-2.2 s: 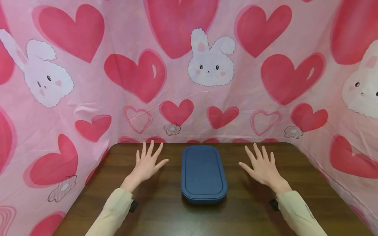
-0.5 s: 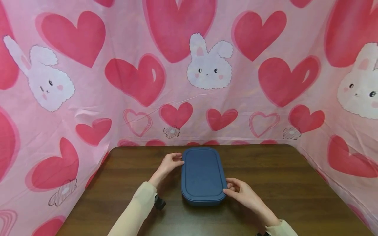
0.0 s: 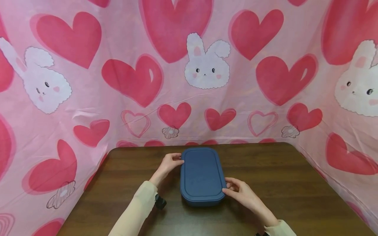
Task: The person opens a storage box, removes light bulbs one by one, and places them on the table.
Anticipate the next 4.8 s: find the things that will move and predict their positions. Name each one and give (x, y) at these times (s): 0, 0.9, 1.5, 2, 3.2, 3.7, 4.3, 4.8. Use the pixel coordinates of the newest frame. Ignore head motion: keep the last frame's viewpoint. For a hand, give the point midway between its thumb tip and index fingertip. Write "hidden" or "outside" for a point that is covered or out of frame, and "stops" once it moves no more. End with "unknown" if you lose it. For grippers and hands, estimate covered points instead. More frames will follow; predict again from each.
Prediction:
blue storage box lid: (202, 173) (202, 173) (202, 174) (202, 174) (200, 171) (193, 171) (180, 174) (167, 177)
left hand: (182, 159) (183, 160) (183, 160) (183, 160) (181, 157) (173, 157) (160, 160) (148, 162)
right hand: (224, 187) (224, 187) (224, 187) (223, 187) (222, 184) (215, 183) (202, 187) (189, 190)

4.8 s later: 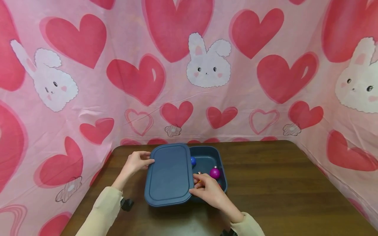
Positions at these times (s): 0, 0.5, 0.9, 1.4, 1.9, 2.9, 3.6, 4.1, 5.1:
blue storage box lid: (169, 173) (158, 177) (151, 180) (145, 186) (144, 190) (143, 195) stops
left hand: (151, 159) (140, 163) (134, 167) (129, 173) (128, 177) (127, 181) (127, 181) (127, 184) (134, 174)
right hand: (191, 186) (179, 190) (171, 194) (163, 204) (162, 209) (161, 213) (161, 212) (161, 212) (159, 207)

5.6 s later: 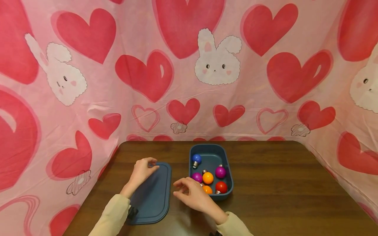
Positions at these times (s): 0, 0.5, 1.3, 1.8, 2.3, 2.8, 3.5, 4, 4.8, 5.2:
purple light bulb: (221, 172) (221, 172) (221, 172) (221, 172) (221, 172) (219, 171) (216, 169) (215, 168) (216, 160) (224, 152)
left hand: (157, 166) (172, 168) (190, 175) (193, 179) stops
right hand: (173, 192) (192, 179) (210, 170) (215, 167) (217, 170) (217, 172) (215, 172) (215, 172) (215, 162) (223, 154)

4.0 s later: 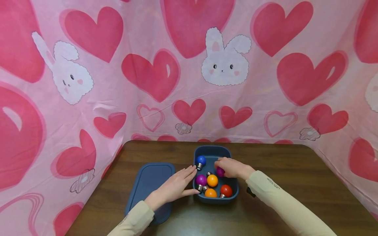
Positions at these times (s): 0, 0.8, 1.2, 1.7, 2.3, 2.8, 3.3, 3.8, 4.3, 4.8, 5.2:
purple light bulb: (220, 171) (222, 162) (230, 155) (243, 154) (252, 159) (257, 164) (257, 166) stops
right hand: (220, 175) (220, 165) (229, 157) (242, 155) (253, 160) (256, 164) (257, 167) (257, 166) (257, 166) stops

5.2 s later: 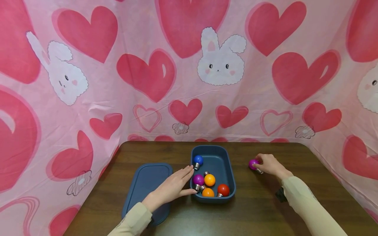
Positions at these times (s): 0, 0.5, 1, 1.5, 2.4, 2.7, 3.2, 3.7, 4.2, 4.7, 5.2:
right hand: (257, 165) (258, 165) (259, 163) (256, 159) (240, 162) (236, 164) (225, 168) (214, 173) (210, 177) (208, 180) (206, 181)

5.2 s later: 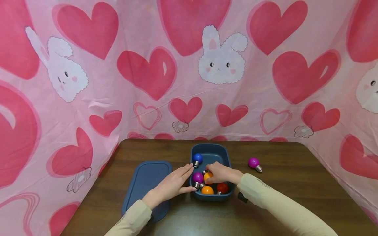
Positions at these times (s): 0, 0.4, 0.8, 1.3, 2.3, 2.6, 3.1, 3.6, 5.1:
orange light bulb: (208, 176) (209, 176) (211, 175) (215, 171) (223, 161) (227, 158) (237, 154) (248, 155) (270, 164)
right hand: (206, 179) (207, 179) (209, 177) (212, 174) (222, 164) (225, 161) (236, 156) (247, 157) (270, 166)

